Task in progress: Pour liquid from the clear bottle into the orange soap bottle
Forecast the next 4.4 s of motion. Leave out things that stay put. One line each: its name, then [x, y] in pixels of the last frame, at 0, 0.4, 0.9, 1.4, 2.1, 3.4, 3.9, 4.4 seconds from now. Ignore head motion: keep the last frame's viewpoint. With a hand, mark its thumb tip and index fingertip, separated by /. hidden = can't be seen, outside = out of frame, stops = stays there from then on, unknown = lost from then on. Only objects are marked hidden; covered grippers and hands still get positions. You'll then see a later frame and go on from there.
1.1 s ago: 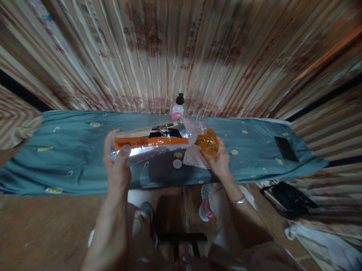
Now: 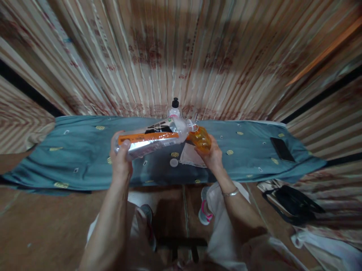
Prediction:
large clear bottle with orange and black label: [153, 138] [156, 136] [160, 133] [157, 135] [156, 135] [150, 140] stops
left hand: [129, 140]/[123, 134] [132, 139]/[127, 133] [134, 132]/[133, 130] [132, 132]/[131, 128] [132, 134]/[128, 125] [126, 141]/[121, 129] stops

